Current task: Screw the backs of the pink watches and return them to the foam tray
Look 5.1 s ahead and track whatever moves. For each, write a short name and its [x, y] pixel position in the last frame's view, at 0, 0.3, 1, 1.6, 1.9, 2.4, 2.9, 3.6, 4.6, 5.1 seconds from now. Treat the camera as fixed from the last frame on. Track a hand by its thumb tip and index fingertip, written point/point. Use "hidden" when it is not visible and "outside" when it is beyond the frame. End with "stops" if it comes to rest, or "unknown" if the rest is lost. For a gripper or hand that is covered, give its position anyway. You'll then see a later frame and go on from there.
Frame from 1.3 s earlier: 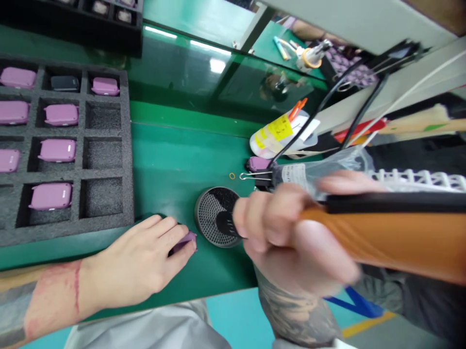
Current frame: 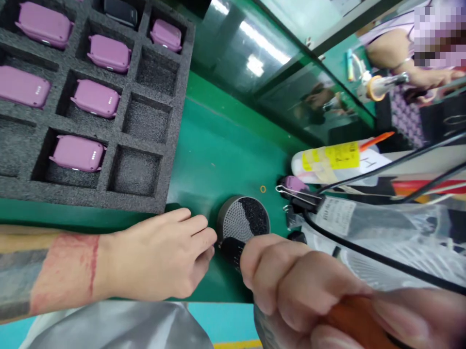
orange electric screwdriver: hidden hidden outside outside [446, 341] [399, 324] [359, 326] [465, 301] [380, 306] [454, 331]
pink smartwatch: hidden hidden [200, 247] [201, 245] [202, 247] [204, 249] [204, 249] [206, 249] [205, 248] [211, 248]
left hand: [202, 257]/[193, 255] [202, 259]/[199, 253] [199, 263]/[211, 250] [199, 258]/[211, 253] [202, 258]/[208, 251] [204, 256]/[205, 252] [208, 256]/[197, 253] [201, 262]/[210, 255] [205, 257]/[205, 250] [205, 257]/[200, 252]

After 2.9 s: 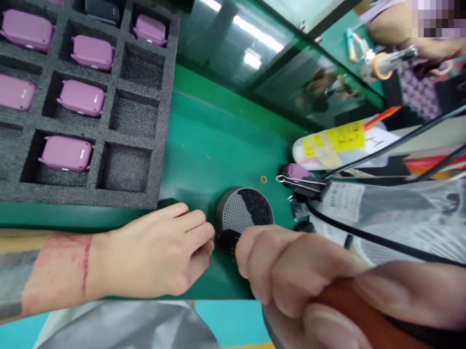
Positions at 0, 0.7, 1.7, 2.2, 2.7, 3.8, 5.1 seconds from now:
orange electric screwdriver: [357, 308] outside [381, 287] outside outside [297, 219] hidden
pink smartwatch: [204, 245] [205, 245] [204, 244] [208, 243] [214, 241] [130, 174] [130, 174]
pink smartwatch: [150, 30] [150, 30] [150, 30] [150, 30] [150, 30] [150, 30] [208, 263]
left hand: [207, 251]/[197, 250] [200, 258]/[210, 251] [204, 253]/[205, 246] [204, 253]/[200, 249] [205, 256]/[239, 253] [146, 73]/[139, 45] [197, 268]/[201, 263]
right hand: [300, 305]/[367, 313] [344, 244]/[400, 229] [349, 316]/[383, 269] unknown

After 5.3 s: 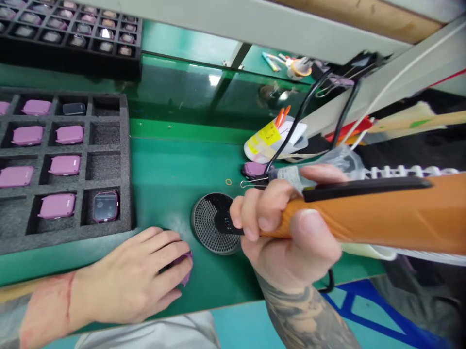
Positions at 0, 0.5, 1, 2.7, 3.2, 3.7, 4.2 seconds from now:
orange electric screwdriver: [364, 209] [398, 211] [385, 212] hidden [222, 259] [276, 216] [257, 202]
pink smartwatch: [184, 269] [182, 268] [182, 268] [184, 256] [183, 261] [182, 266] [181, 251]
left hand: [182, 278]/[189, 263] [191, 318]/[207, 240] [185, 286]/[204, 239] [182, 265]/[188, 259] [183, 262]/[174, 274] [178, 275]/[181, 273] [173, 265]/[172, 279]
right hand: [313, 200]/[309, 174] [317, 191]/[325, 174] [288, 204]/[298, 188] unknown

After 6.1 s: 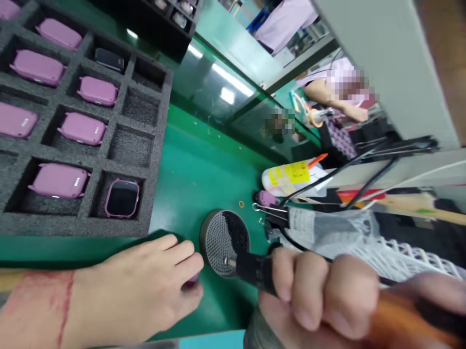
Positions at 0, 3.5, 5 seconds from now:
orange electric screwdriver: [390, 315] [340, 317] hidden
pink smartwatch: [192, 279] [186, 266] [184, 277]
left hand: [183, 293]/[187, 289] [185, 280]/[192, 271] [187, 282]/[183, 279]
right hand: [405, 322]/[419, 294] [370, 313]/[379, 293] unknown

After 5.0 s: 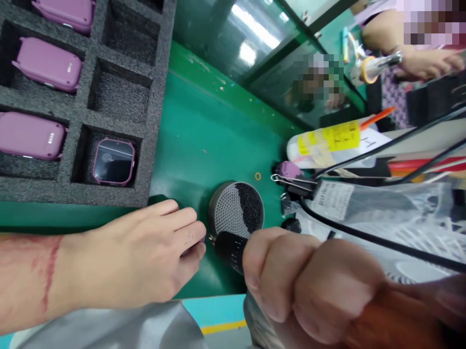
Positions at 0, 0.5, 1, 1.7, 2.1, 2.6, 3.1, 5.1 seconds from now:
orange electric screwdriver: hidden hidden outside [345, 242] hidden hidden hidden [370, 311]
pink smartwatch: [191, 248] [201, 245] [224, 238] [118, 85] stops
black smartwatch: outside outside outside outside outside [194, 247] [195, 241] [196, 243]
left hand: [194, 254]/[189, 249] [193, 251]/[179, 255] [196, 236]/[241, 215] [110, 39]/[99, 3] outside [197, 261]/[204, 248] [198, 256]/[202, 245] [189, 251]/[197, 247]

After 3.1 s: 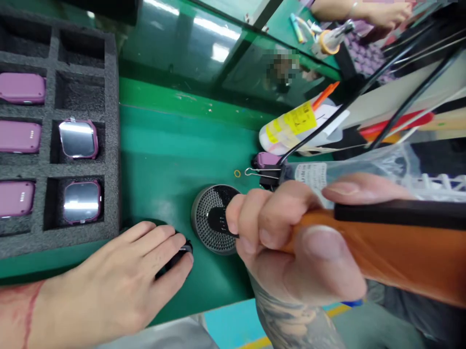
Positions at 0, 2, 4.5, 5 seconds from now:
orange electric screwdriver: [379, 247] [305, 294] hidden hidden
black smartwatch: [177, 256] [166, 257] hidden hidden
left hand: [175, 271]/[187, 258] [176, 266]/[185, 260] [183, 257]/[177, 272] [187, 270]/[174, 279]
right hand: [308, 217]/[333, 199] outside/[311, 311] unknown

